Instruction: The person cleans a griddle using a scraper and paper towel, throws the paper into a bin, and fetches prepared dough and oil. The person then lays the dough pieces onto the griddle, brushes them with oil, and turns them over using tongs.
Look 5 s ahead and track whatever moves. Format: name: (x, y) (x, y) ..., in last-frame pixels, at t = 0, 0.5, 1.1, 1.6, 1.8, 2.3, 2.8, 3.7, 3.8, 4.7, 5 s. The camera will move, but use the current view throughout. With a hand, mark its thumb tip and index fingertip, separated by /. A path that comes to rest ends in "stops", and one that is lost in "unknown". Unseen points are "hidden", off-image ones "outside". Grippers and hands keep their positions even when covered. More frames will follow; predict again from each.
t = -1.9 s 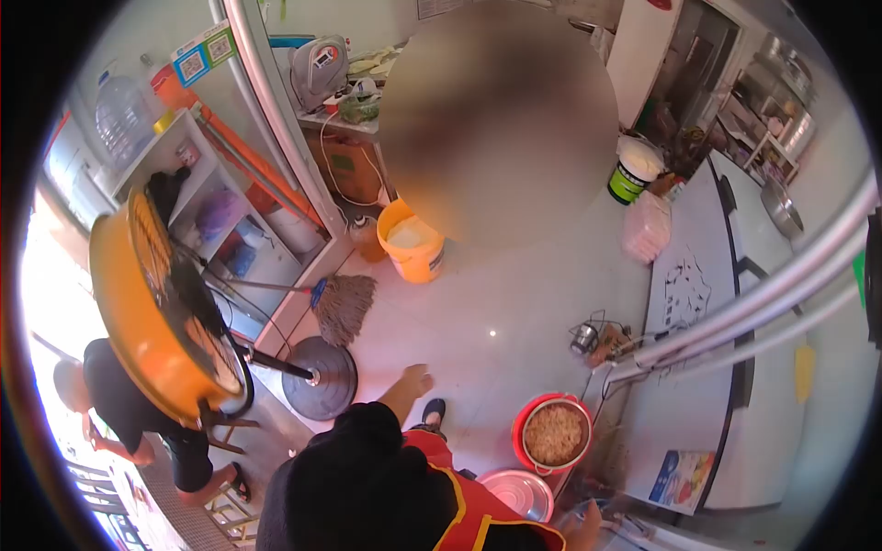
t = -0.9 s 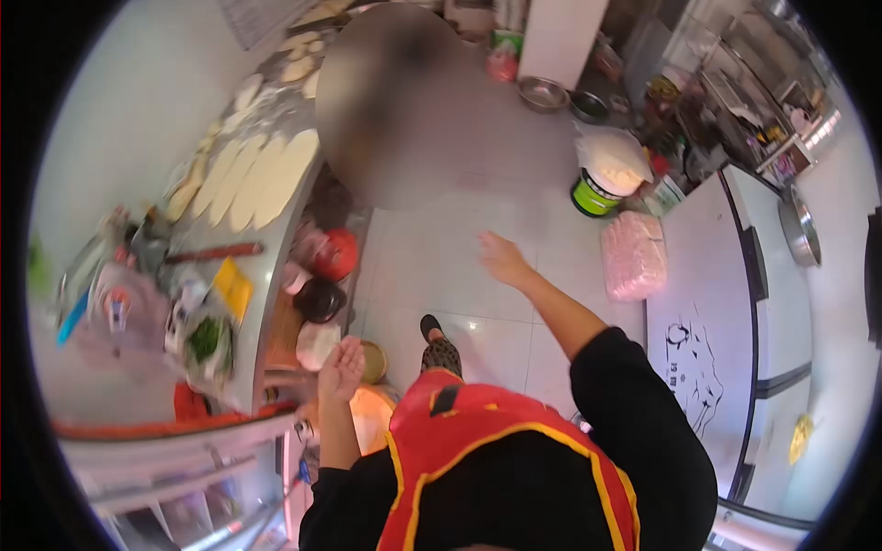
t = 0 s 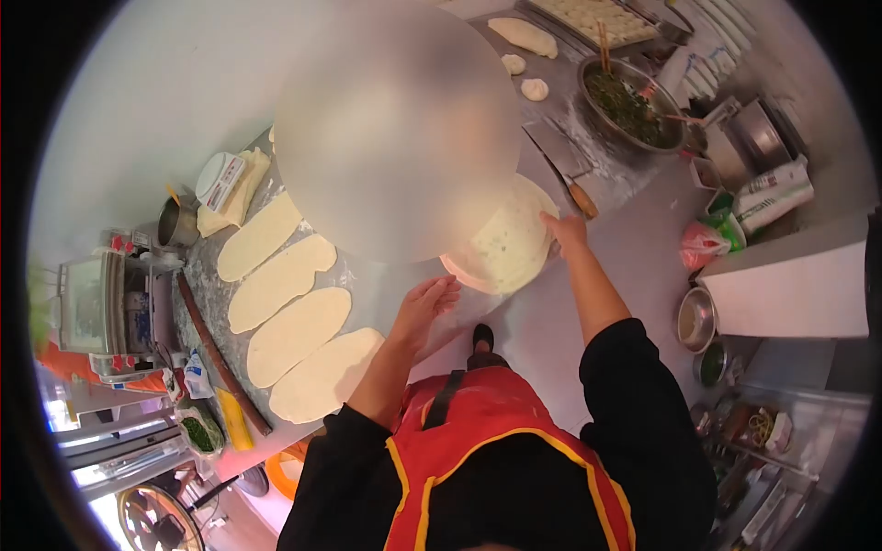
round flat dough: (504, 237) (492, 221) (371, 259) (333, 532) outside outside outside (184, 508) (182, 508) outside outside
metal oil pot: (176, 223) (176, 223) (176, 223) (176, 223) (176, 223) (176, 223) (176, 223) (178, 222) (175, 216) (212, 438) outside
orange and blue oil brush: (172, 196) (172, 196) (172, 196) (172, 196) (172, 196) (172, 196) (172, 196) (175, 206) (176, 198) (191, 417) outside
left hand: (442, 281)/(453, 279) (460, 213)/(463, 210) (402, 246)/(407, 233) (333, 506)/(327, 501) outside outside outside (187, 480)/(185, 479) (186, 480)/(183, 479) outside outside
right hand: (542, 215)/(560, 216) (533, 219)/(538, 221) (406, 315)/(398, 297) (332, 480)/(332, 486) outside/(344, 549) outside (256, 527)/(257, 517) (183, 212)/(187, 213) (182, 205)/(186, 206) (206, 425)/(212, 418) (230, 548)/(231, 548)

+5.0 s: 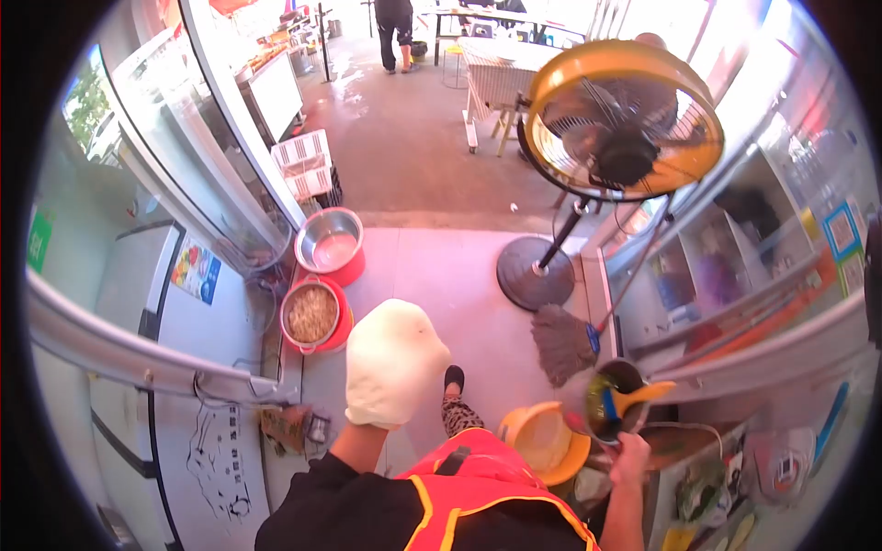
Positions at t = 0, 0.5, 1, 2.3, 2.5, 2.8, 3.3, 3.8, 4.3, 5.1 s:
round flat dough: (394, 362) (353, 38) (354, 0) (300, 4) (287, 13) (272, 19) (249, 30) (221, 38) (205, 61) (207, 66)
metal oil pot: (611, 401) (430, 147) (443, 74) (321, 19) (288, 22) (257, 37) (230, 66) stops
orange and blue oil brush: (633, 398) (442, 123) (445, 58) (321, 12) (291, 17) (259, 33) (226, 64) stops
left hand: (418, 355)/(420, 344) (350, 128)/(350, 123) (354, 50)/(354, 48) (306, 24)/(305, 24) (294, 30)/(293, 30) (280, 36)/(280, 36) (257, 47)/(257, 47) (226, 59)/(226, 58) (200, 76)/(200, 76) (213, 78)/(212, 79)
right hand: (622, 434)/(621, 438) (450, 157)/(448, 158) (450, 76)/(447, 77) (329, 16)/(330, 16) (296, 20)/(297, 20) (263, 33)/(262, 34) (233, 61)/(234, 63) (226, 53)/(224, 53) (222, 61)/(219, 63) (216, 66)/(214, 67)

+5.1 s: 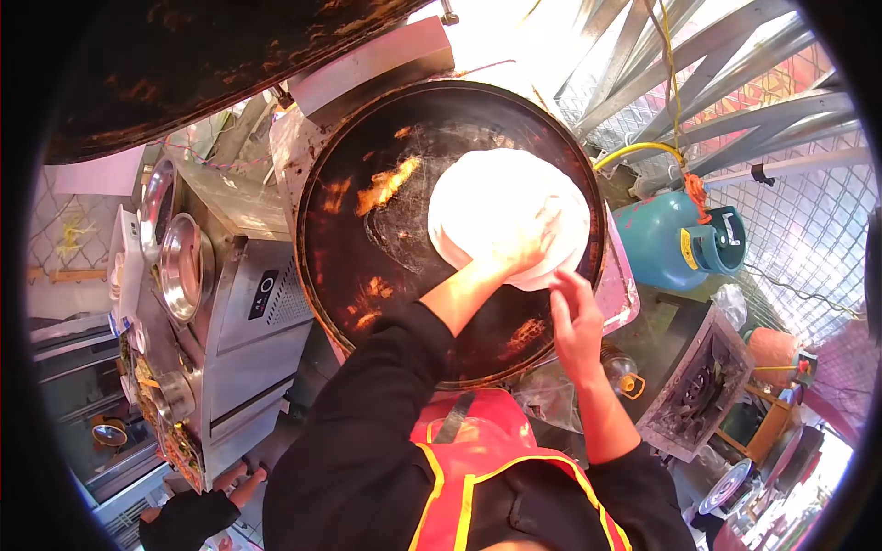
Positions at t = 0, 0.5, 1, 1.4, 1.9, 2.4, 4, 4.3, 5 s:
round flat dough: hidden hidden (502, 213) (444, 248) (434, 259) (474, 234) (361, 291) (301, 206) (380, 175)
left hand: (543, 229)/(536, 223) (458, 251)/(456, 238) (464, 236)/(468, 222) (413, 247)/(440, 228) (409, 241)/(432, 222) (425, 226)/(461, 212) (320, 289)/(348, 268) (309, 208)/(331, 186) (377, 204)/(355, 178)
right hand: (557, 294)/(562, 272) (552, 187)/(567, 183) (551, 182)/(562, 182) (427, 311)/(416, 299) (442, 261)/(442, 235) (512, 170)/(517, 173) (447, 209)/(447, 177) (321, 248)/(325, 221) (376, 187)/(379, 153)

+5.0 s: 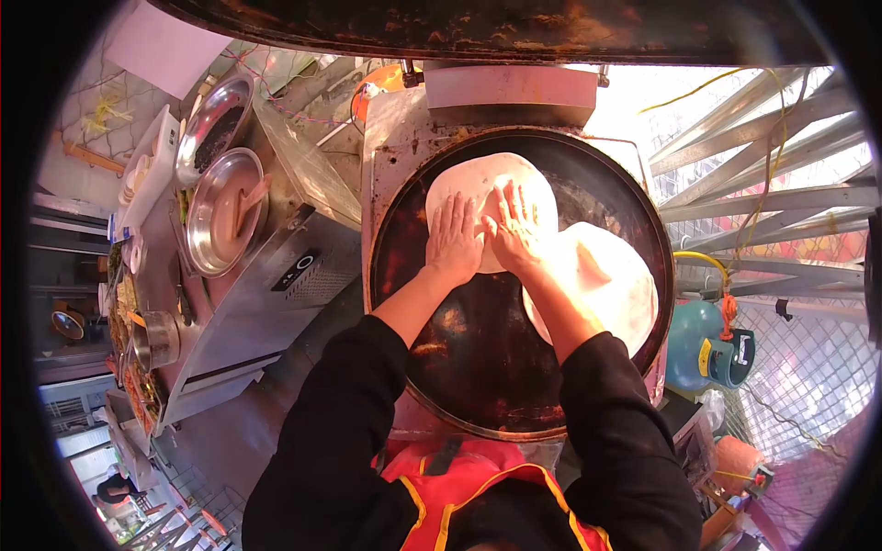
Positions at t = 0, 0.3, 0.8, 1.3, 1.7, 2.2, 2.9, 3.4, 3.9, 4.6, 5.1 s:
round flat dough: hidden hidden (596, 292) (543, 330) (405, 356) (462, 351) (454, 345) (454, 347) (451, 346) (463, 341) (463, 341)
left hand: (481, 237)/(469, 200) (478, 228)/(470, 192) (548, 297)/(545, 273) (571, 302)/(578, 283) (445, 318)/(449, 293) (459, 352)/(450, 312) (393, 342)/(387, 312) (398, 330)/(394, 301) (389, 328)/(385, 300) (454, 285)/(448, 251) (477, 250)/(458, 214)
right hand: (488, 219)/(502, 187) (481, 208)/(493, 177) (626, 274)/(633, 265) (504, 374)/(502, 367) (508, 403)/(512, 385) (510, 355)/(520, 327) (428, 354)/(419, 320) (420, 362)/(408, 328) (430, 371)/(410, 343) (499, 256)/(515, 223) (488, 213)/(499, 177)

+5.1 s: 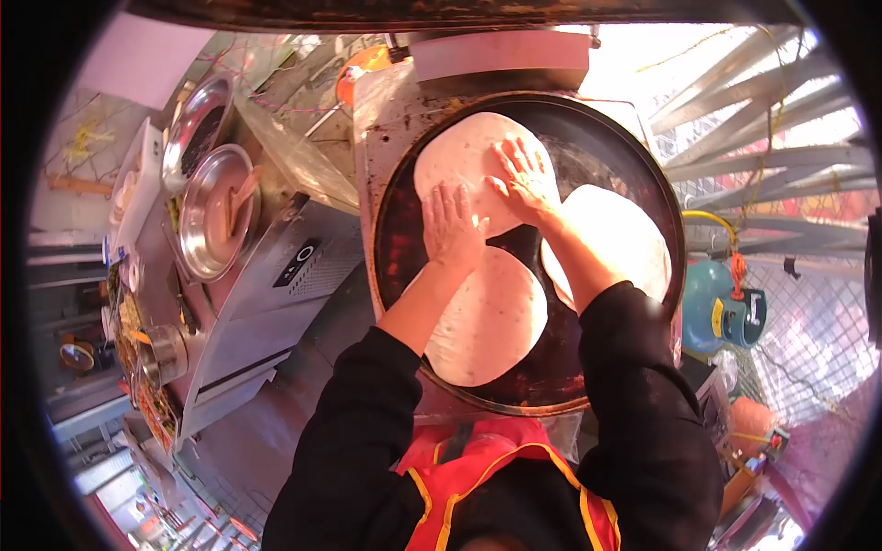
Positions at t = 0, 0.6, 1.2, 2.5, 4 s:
round flat dough: (617, 245) (617, 245) (617, 245) (617, 245) (604, 197)
round flat dough: hidden (602, 254) (627, 265) (587, 315) (580, 323)
left hand: (483, 222)/(460, 185) (591, 292)/(584, 274) (577, 237)/(585, 233) (606, 351)/(611, 320) (492, 220)/(472, 175)
right hand: (490, 182)/(498, 145) (652, 264)/(663, 259) (603, 271)/(605, 270) (678, 365)/(696, 343) (585, 214)/(607, 186)

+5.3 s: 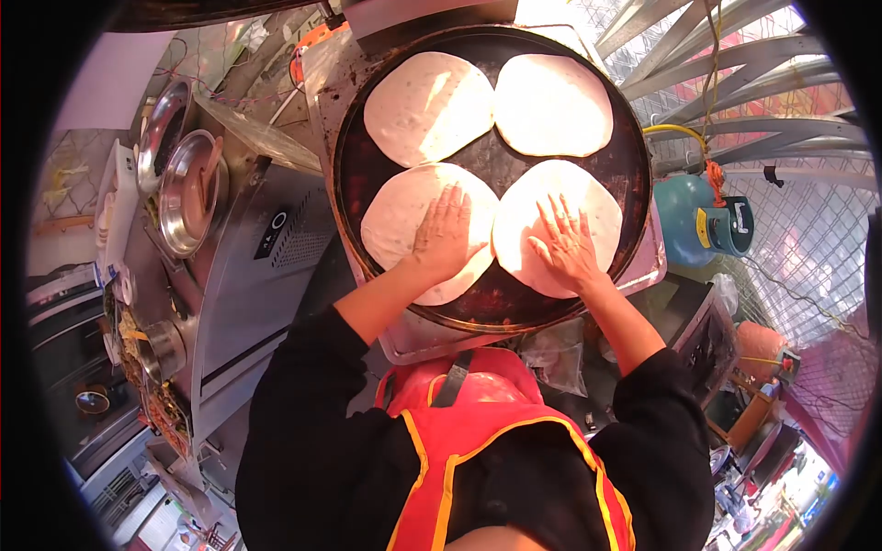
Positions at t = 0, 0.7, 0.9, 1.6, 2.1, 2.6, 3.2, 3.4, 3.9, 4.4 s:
round flat dough: (557, 229) (554, 227) (555, 228) (565, 225) (556, 232) (487, 246) stops
metal oil pot: (161, 350) (161, 350) (161, 350) (161, 350) (161, 350) (161, 350) (158, 354) (157, 354) (248, 294) (349, 185)
orange and blue oil brush: (135, 335) (135, 335) (135, 335) (135, 335) (135, 335) (135, 335) (135, 335) (155, 341) (228, 358) (404, 129)
left hand: (487, 249)/(470, 200) (440, 273)/(416, 214) (438, 285)/(426, 219) (443, 285)/(424, 218) (440, 279)/(423, 220) (178, 257)/(189, 258) (160, 377)/(167, 376) (161, 383)/(167, 384) (216, 329)/(220, 341) (297, 222)/(297, 242)
right hand: (531, 242)/(541, 202) (492, 233)/(507, 189) (520, 241)/(526, 201) (540, 251)/(537, 212) (532, 236)/(530, 197) (247, 178)/(261, 142) (240, 173)/(254, 151) (226, 235)/(225, 204) (234, 360)/(224, 353) (376, 124)/(377, 125)

